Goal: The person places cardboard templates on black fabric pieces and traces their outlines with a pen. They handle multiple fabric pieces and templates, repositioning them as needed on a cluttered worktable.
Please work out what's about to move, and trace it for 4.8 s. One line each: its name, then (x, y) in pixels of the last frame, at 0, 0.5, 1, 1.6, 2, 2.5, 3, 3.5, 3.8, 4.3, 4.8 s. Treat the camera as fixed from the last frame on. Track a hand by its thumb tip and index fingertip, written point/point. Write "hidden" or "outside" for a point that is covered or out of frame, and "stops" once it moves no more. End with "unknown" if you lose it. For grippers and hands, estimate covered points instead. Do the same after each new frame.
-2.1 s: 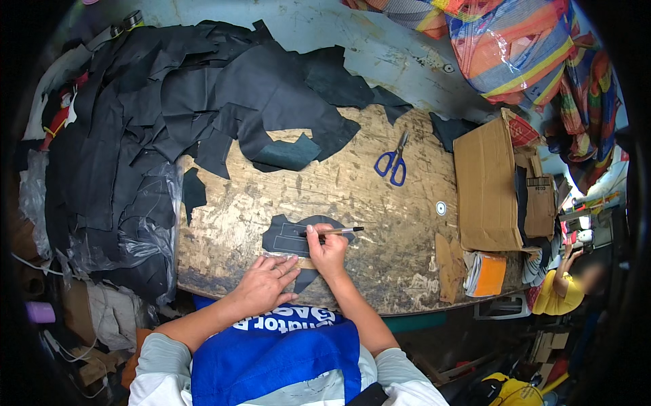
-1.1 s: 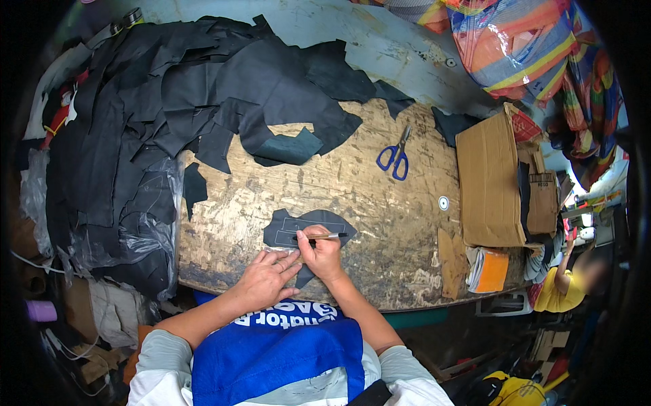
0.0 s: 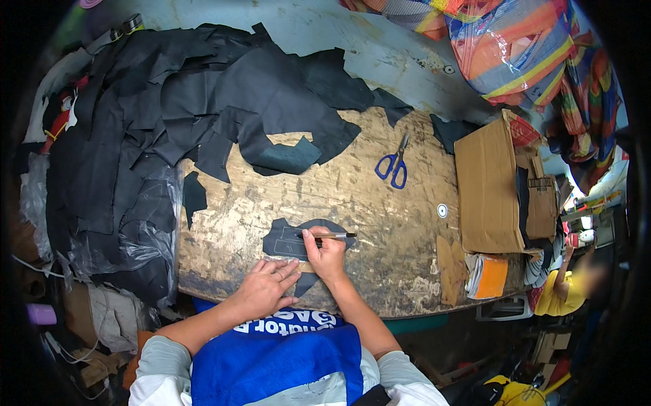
pen with black cap: (329, 235) (327, 237) (327, 237) (363, 247) (369, 260) (358, 262) (354, 264) (413, 278) (433, 282) (411, 279) (341, 283)
small black fabric piece with traced strips: (301, 244) (301, 244) (301, 244) (301, 244) (301, 244) (308, 244) (316, 238) hidden hidden hidden hidden
narrow brown cardboard strip template: (300, 266) (300, 266) (299, 266) (284, 272) (267, 271) (266, 271) (264, 269) (263, 265) (267, 258) (293, 254) (340, 255)
stack of cardboard templates: (451, 269) (451, 269) (451, 269) (451, 269) (451, 269) (451, 269) (451, 269) (451, 269) (442, 259) (398, 244) (322, 230)
left hand: (294, 300)/(297, 274) (295, 301)/(297, 274) (295, 301)/(297, 274) (270, 297)/(275, 278) (256, 286)/(262, 278) (257, 284)/(261, 274) (255, 283)/(260, 273) (256, 276)/(258, 265) (260, 264)/(265, 248) (296, 253)/(298, 249) (326, 252)/(325, 247)
right hand: (305, 231)/(307, 233) (305, 231)/(308, 232) (305, 231)/(308, 233) (359, 235)/(364, 227) (358, 244)/(359, 237) (343, 249)/(345, 244) (352, 241)/(352, 239) (490, 266)/(485, 276) (435, 273)/(453, 280) (404, 257)/(420, 258) (327, 256)/(347, 254)

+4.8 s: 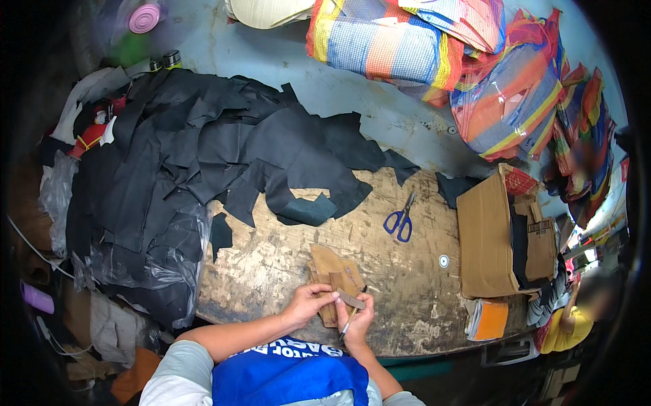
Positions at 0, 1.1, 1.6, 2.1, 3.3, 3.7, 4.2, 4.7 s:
pen with black cap: (348, 323) (379, 299) (380, 273) (360, 262) (463, 269) (424, 285) (405, 302) (340, 263)
stack of cardboard templates: (334, 276) (443, 297) stops
large rounded black fabric piece: (297, 152) (299, 115) (299, 270) (296, 283) (322, 271) (317, 276) (313, 272) (313, 272)
left hand: (336, 295)/(335, 291) (284, 108)/(287, 96) (256, 294)/(259, 274) (263, 262)/(251, 254) (221, 202)/(240, 193) (253, 226)/(259, 213) (313, 315)/(319, 304) (315, 323)/(320, 310)
right hand: (337, 299)/(354, 298) (372, 272)/(366, 265) (364, 260)/(373, 237) (339, 256)/(365, 248) (431, 248)/(425, 250) (403, 265)/(402, 262) (395, 283)/(389, 279) (322, 257)/(323, 257)

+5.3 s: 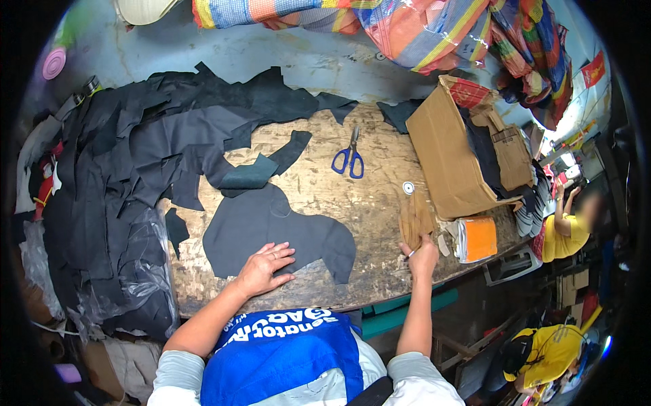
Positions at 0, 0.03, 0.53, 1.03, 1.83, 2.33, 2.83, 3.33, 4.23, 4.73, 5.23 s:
pen with black cap: (411, 254) (411, 254) (443, 233) (442, 231) (352, 244) (350, 241) (346, 239) (359, 225) (353, 232) (362, 223) (316, 243)
brown tongue-shaped cardboard template: hidden hidden hidden (424, 210) (306, 235) (305, 238) (305, 237) (308, 233) stops
left hand: (292, 277)/(292, 260) (292, 278)/(291, 261) (278, 279)/(275, 271) (256, 275)/(252, 267) (279, 255)/(275, 243) unknown
right hand: (406, 240)/(422, 233) (405, 242)/(420, 233) (441, 219)/(447, 222) (435, 221)/(442, 223) (339, 239)/(343, 228) (338, 235)/(343, 226) (339, 236)/(343, 225) (346, 219)/(344, 214) (341, 229)/(344, 218) (344, 221)/(343, 214) (303, 258)/(306, 256)

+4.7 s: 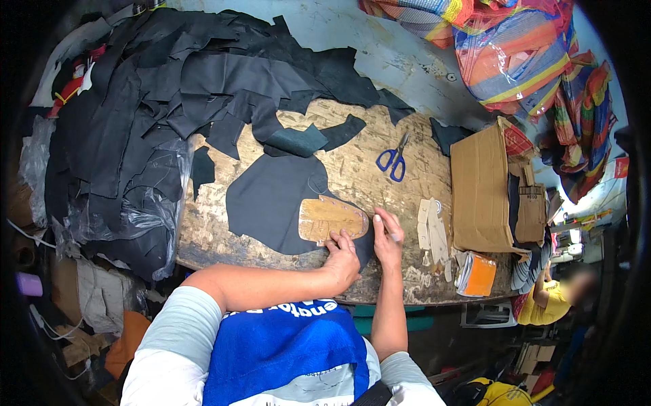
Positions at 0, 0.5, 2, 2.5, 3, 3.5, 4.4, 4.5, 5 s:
pen with black cap: (388, 227) (341, 231) (320, 210) (374, 232) (376, 231) (330, 227) (328, 190) (329, 188) (341, 188)
brown tongue-shaped cardboard template: (333, 220) (329, 217) (333, 218) (331, 222) (331, 221) (327, 217) (317, 223) (317, 222) (317, 216)
left hand: (355, 276)/(343, 245) (356, 280)/(351, 256) (351, 282)/(342, 260) (348, 280)/(336, 249) (348, 280)/(336, 247) (349, 283)/(338, 265) (353, 276)/(346, 260) (353, 274)/(347, 259) (332, 248)/(333, 242)
right hand: (372, 219)/(373, 213) (324, 242)/(326, 241) (307, 224)/(308, 221) (361, 229)/(367, 217) (366, 223)/(368, 213) (315, 239)/(317, 237) (310, 195)/(315, 200) (313, 194)/(317, 199) (324, 191)/(326, 195)

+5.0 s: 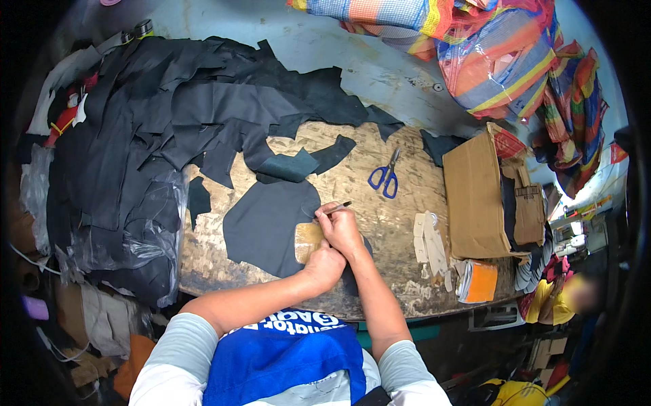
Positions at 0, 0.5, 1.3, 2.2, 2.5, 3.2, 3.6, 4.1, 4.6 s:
pen with black cap: (335, 209) (371, 255) (348, 266) (337, 212) (368, 237) (324, 257) (325, 255) (331, 259) (328, 260)
brown tongue-shaped cardboard template: (313, 238) (335, 245) (333, 244) (312, 237) (307, 237) (240, 229) (239, 229) (241, 231) (260, 220)
left hand: (330, 268)/(331, 262) (332, 259)/(341, 240) (331, 258)/(340, 237) (332, 264)/(333, 254) (310, 258)/(309, 236) (251, 248)/(232, 222) (250, 248)/(232, 222) (243, 245)/(225, 219) (225, 220)/(224, 208)
right hand: (318, 214)/(320, 217) (365, 247)/(366, 248) (333, 264)/(334, 266) (319, 214)/(318, 211) (347, 227)/(343, 229) (301, 251)/(305, 252) (302, 251)/(305, 252) (307, 253)/(310, 254) (306, 253)/(310, 255)

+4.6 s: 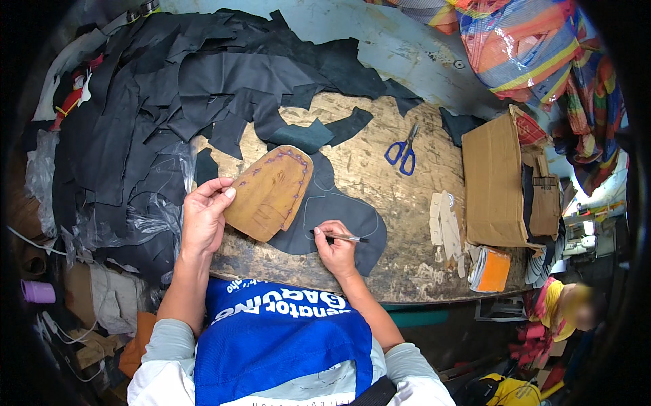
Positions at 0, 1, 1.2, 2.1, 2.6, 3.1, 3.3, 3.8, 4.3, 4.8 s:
pen with black cap: (340, 236) (341, 237) (344, 236) (438, 265) (423, 274) (435, 257) (373, 230) (339, 179) (363, 234) (324, 235)
brown tongue-shaped cardboard template: (269, 192) (250, 181) (237, 176) (229, 189) (319, 221) (327, 213) (326, 211) (321, 214) (333, 215) (335, 212)
left hand: (232, 192)/(231, 180) (211, 187)/(210, 175) (198, 186)/(198, 174) (201, 196)/(205, 186) (307, 254)/(314, 237) (316, 263)/(335, 240) (322, 259)/(336, 239) (321, 249)/(339, 233) (325, 237)/(338, 213) (323, 207)/(337, 200)
right hand: (317, 228)/(321, 231) (320, 227)/(323, 230) (326, 226)/(326, 230) (432, 246)/(438, 245) (422, 251)/(423, 250) (417, 240)/(417, 231) (352, 229)/(353, 223) (322, 189)/(325, 190) (356, 224)/(358, 227) (305, 229)/(308, 226)

